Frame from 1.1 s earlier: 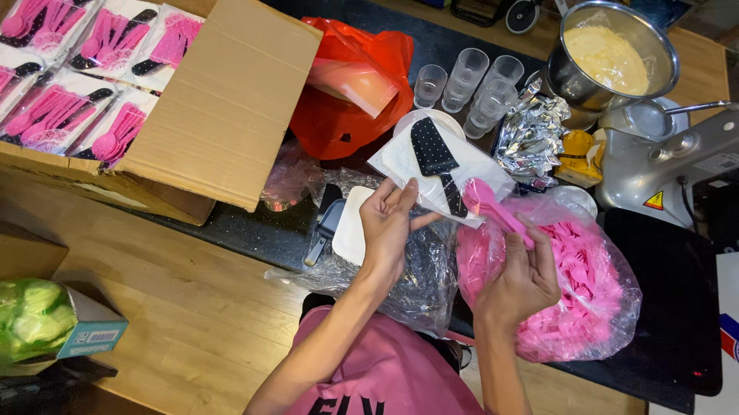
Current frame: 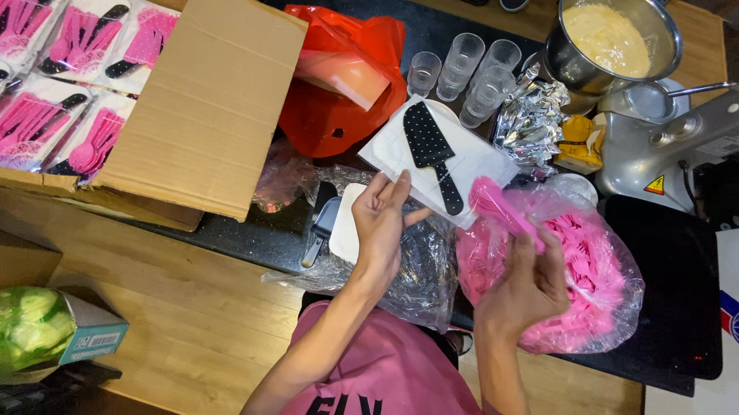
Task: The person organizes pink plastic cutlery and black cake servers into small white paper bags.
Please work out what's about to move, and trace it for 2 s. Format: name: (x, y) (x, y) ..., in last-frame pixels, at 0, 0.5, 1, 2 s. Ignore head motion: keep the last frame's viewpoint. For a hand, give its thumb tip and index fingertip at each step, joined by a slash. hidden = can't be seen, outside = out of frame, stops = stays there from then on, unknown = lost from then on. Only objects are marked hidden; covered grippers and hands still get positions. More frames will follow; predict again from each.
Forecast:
white packet with black polka-dot cake server: (436, 158) (435, 161) (438, 157) (422, 150)
bunch of pink plastic cutlery: (503, 210) (482, 198) (494, 196) (460, 197)
left hand: (407, 183)/(405, 161) (409, 188)/(405, 171) (419, 186)/(412, 165) (416, 150)/(445, 114)
right hand: (525, 242)/(540, 238) (509, 223)/(519, 219) (518, 221)/(534, 217) (480, 228)/(485, 221)

